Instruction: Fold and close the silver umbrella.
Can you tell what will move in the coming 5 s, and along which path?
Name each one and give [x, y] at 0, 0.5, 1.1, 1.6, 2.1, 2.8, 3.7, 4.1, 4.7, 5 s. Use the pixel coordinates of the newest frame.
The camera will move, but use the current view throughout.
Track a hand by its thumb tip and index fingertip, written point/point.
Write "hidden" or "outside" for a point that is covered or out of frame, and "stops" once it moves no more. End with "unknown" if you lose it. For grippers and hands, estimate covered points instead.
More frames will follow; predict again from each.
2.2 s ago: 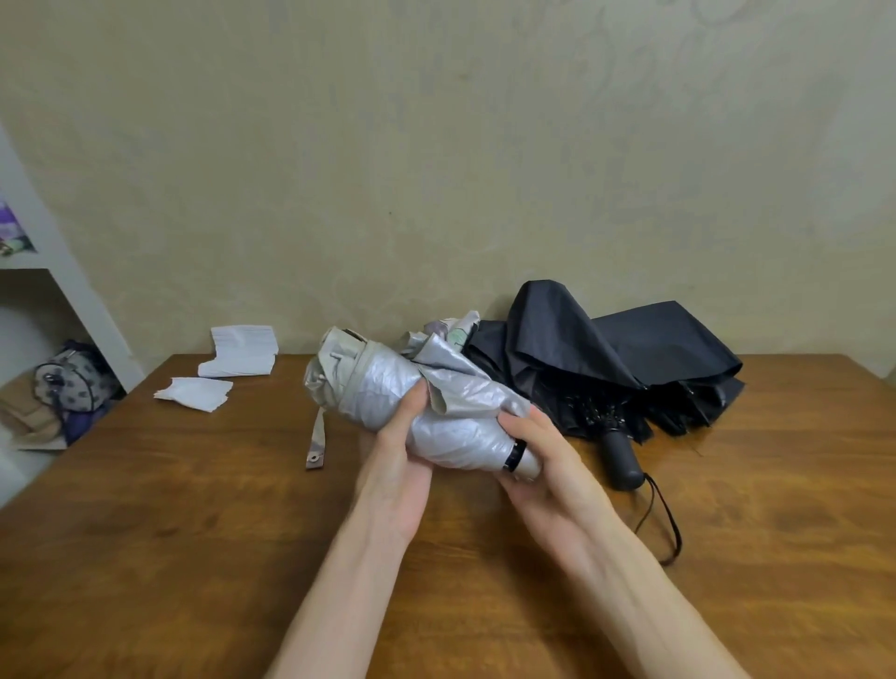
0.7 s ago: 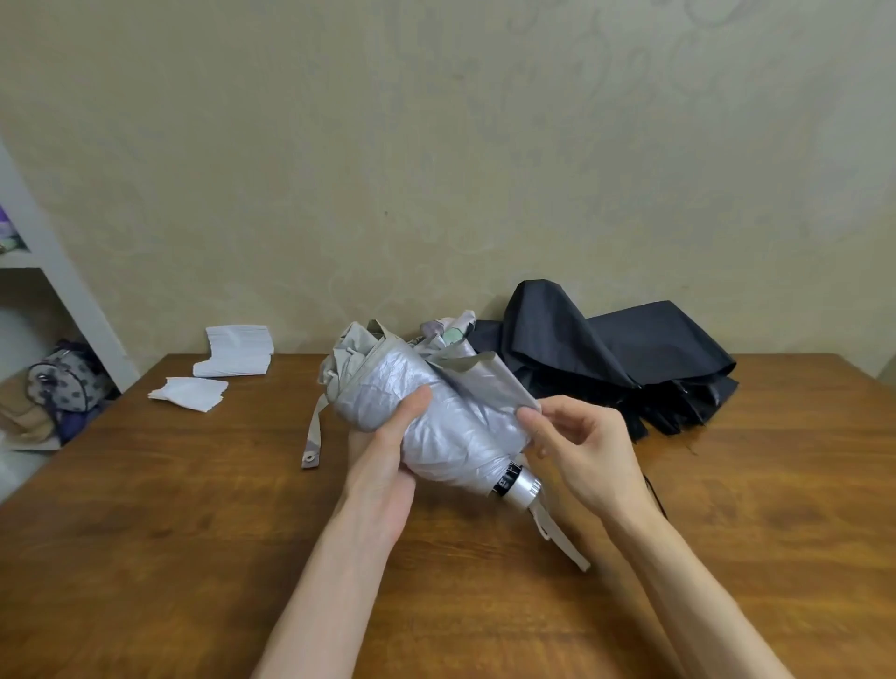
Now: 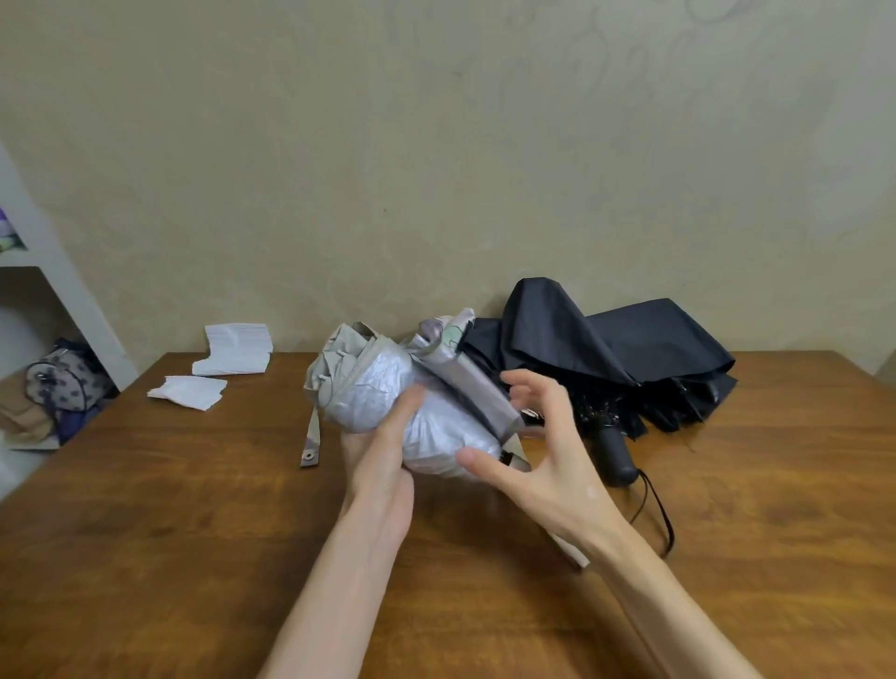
silver umbrella: [409, 406] [392, 402] [395, 384] [393, 392] [389, 397] [381, 399] [397, 399] [397, 401] [394, 407] [398, 410]
left hand: [422, 389]/[387, 382] [397, 386]/[373, 371] [451, 387]/[387, 352] [444, 395]/[383, 372] [433, 388]/[390, 360] [428, 389]/[413, 363] [447, 398]/[425, 364] [435, 387]/[420, 367] [424, 381]/[422, 376] [420, 388]/[431, 379]
right hand: [465, 455]/[493, 389] [460, 468]/[478, 409] [474, 429]/[471, 410] [455, 452]/[472, 412] [481, 427]/[455, 457] [477, 424]/[458, 438] [488, 417]/[471, 432] [471, 441]/[464, 414] [467, 444]/[462, 424] [474, 443]/[469, 430]

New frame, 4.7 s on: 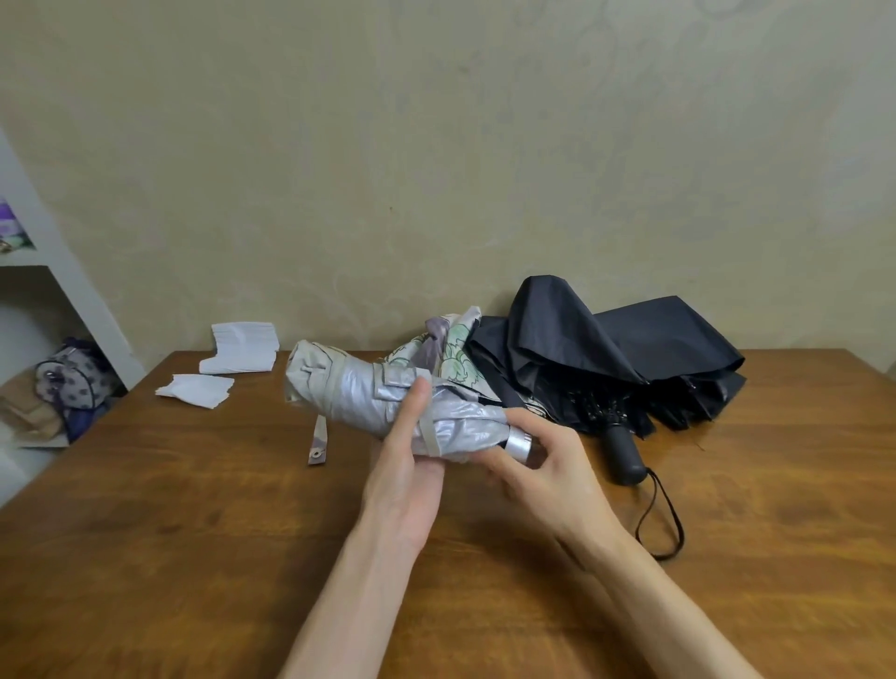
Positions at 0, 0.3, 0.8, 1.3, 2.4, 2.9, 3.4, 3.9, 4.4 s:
silver umbrella: [402, 405] [406, 408] [403, 416] [406, 424] [410, 417] [409, 416] [457, 393] [467, 388] [475, 397]
left hand: [431, 379]/[429, 374] [427, 386]/[438, 377] [432, 392]/[444, 381] [435, 393]/[453, 390] [453, 391]/[457, 400] [455, 398]/[472, 413] [496, 440]/[497, 403] [503, 412]/[509, 398] [482, 429]/[487, 427]
right hand: [475, 442]/[470, 422] [482, 441]/[477, 428] [484, 444]/[473, 432] [476, 440]/[487, 388] [472, 442]/[471, 410] [467, 441]/[461, 439] [497, 408]/[491, 401] [518, 391]/[510, 389] [550, 388]/[539, 392]

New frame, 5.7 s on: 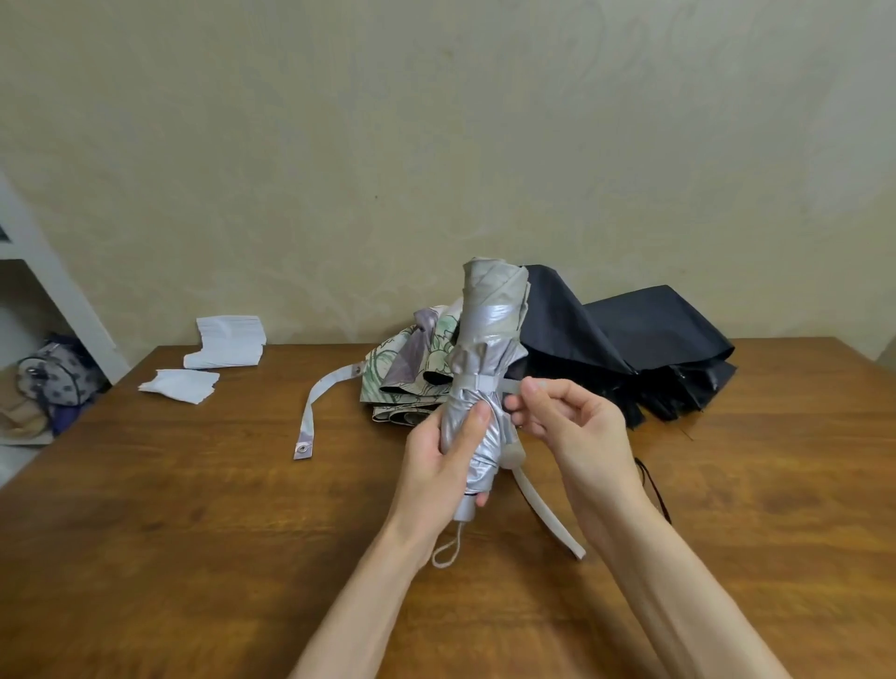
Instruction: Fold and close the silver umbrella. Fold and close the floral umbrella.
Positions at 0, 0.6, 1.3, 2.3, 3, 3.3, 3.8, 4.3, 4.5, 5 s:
silver umbrella: [480, 384] [484, 377] [480, 375] [495, 387] [508, 394] [511, 389] [700, 404] [843, 419] [838, 413] [824, 401]
left hand: [488, 407]/[498, 418] [484, 408]/[493, 402] [481, 413]/[483, 393] [497, 420]/[506, 409] [516, 428]/[522, 411] [518, 439]/[526, 393] [618, 438]/[644, 420] [662, 457]/[659, 442] [644, 452]/[650, 442] [642, 457]/[649, 446]
right hand: [530, 385]/[516, 397] [503, 391]/[498, 408] [488, 391]/[495, 397] [490, 390]/[482, 393] [506, 401]/[498, 405] [493, 401]/[493, 400] [678, 413]/[687, 413] [832, 449]/[878, 413] [828, 437]/[873, 405] [828, 427]/[850, 389]

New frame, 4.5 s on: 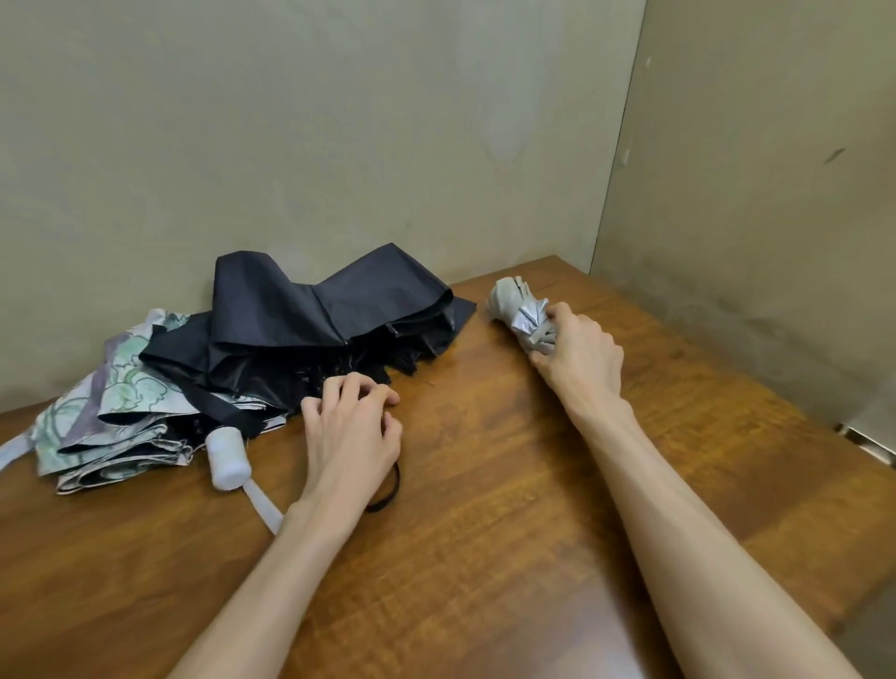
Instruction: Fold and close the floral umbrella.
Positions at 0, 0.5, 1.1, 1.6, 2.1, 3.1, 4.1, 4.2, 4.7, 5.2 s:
floral umbrella: [126, 406] [126, 406] [126, 406] [145, 403] [118, 373] [49, 351] [194, 357] [204, 353] [194, 342] [137, 349]
left hand: [383, 416]/[391, 403] [384, 420]/[392, 407] [238, 453]/[254, 428] [132, 489]/[144, 459] [15, 458]/outside outside [137, 483]/[83, 400] [140, 473]/[68, 392] [57, 443]/[142, 478] [63, 456]/[114, 503]
right hand: [530, 347]/[553, 311] [528, 339]/[538, 301] [323, 398]/[358, 383] [172, 464]/[240, 457] [123, 461]/[166, 468] outside/[29, 511] [87, 398]/[136, 351] [104, 388]/[159, 344] [94, 369]/[137, 328] [68, 397]/[99, 347]

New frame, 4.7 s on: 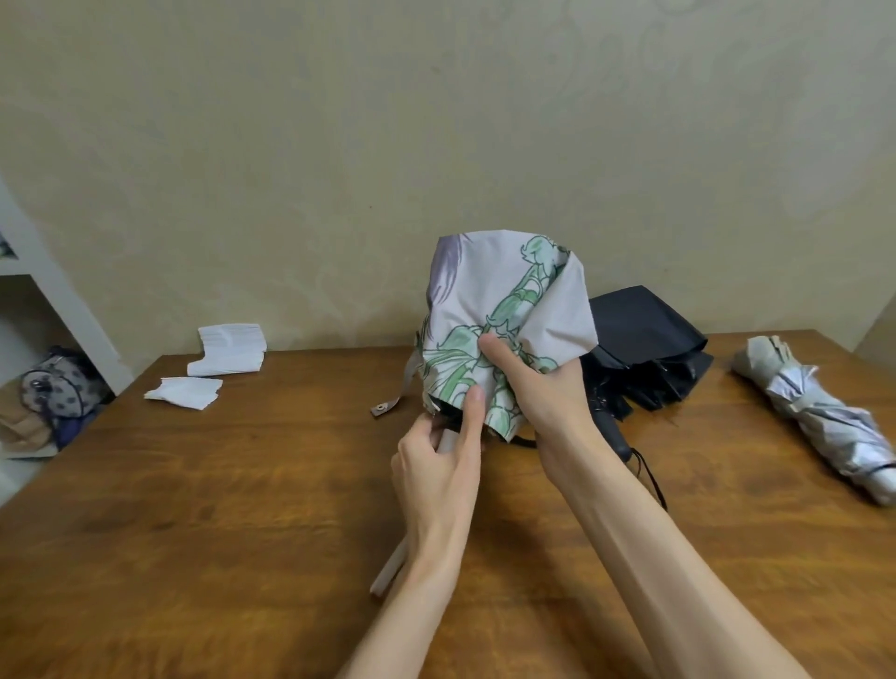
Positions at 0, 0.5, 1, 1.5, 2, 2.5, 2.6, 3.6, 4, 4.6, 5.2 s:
floral umbrella: [497, 333] [458, 328] [458, 340] [437, 342] [444, 347] [451, 347] [449, 346] [448, 345] [450, 345] [448, 347] [457, 351]
left hand: [475, 386]/[473, 428] [451, 395]/[460, 441] [428, 407]/[432, 455] [411, 409]/[414, 454] [421, 420]/[409, 451] [430, 421]/[412, 456] [429, 422]/[413, 455] stops
right hand: [484, 339]/[507, 316] [473, 354]/[485, 323] [575, 327]/[600, 270] [557, 332]/[554, 322] [563, 315]/[571, 285] [572, 324]/[563, 319] [585, 310]/[576, 297] [589, 298]/[579, 316] [607, 294]/[588, 279] [586, 310]/[593, 328] [599, 322]/[602, 322]

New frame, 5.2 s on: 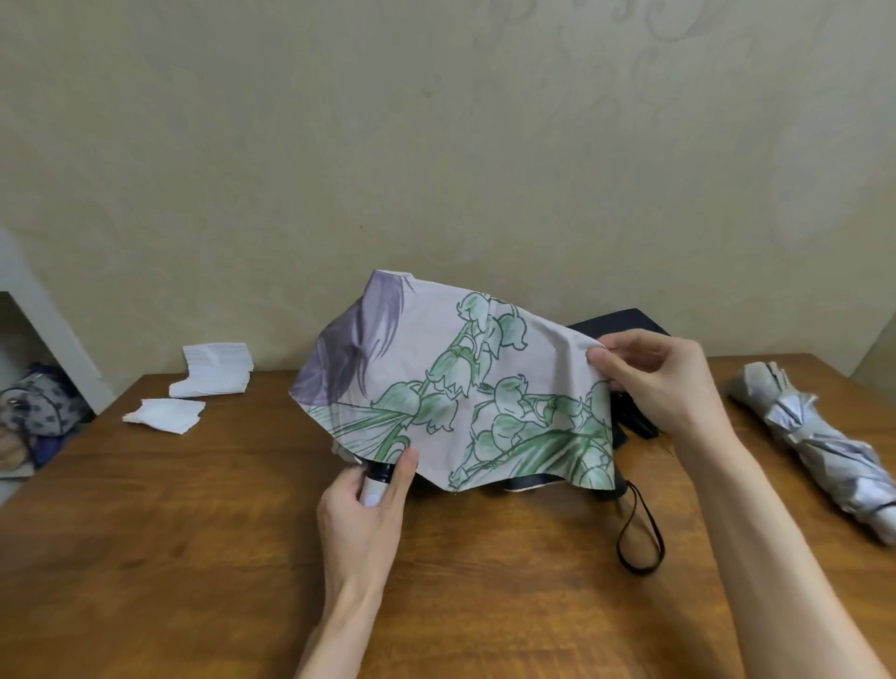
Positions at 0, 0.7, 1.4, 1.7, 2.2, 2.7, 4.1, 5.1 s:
floral umbrella: [445, 382] [437, 382] [443, 382] [447, 375] [422, 383] [392, 373] [402, 356] [407, 373]
left hand: [408, 453]/[398, 489] [399, 448]/[393, 491] [399, 448]/[392, 492] [414, 448]/[402, 488] [436, 463]/[397, 459] [387, 435]/[414, 461] [431, 444]/[429, 482] [384, 445]/[382, 484]
right hand: [593, 351]/[596, 350] [582, 341]/[584, 336] [603, 327]/[591, 348] [602, 304]/[581, 328] [400, 328]/[413, 340] [417, 380]/[448, 349] [382, 402]/[387, 344] [517, 373]/[497, 355]

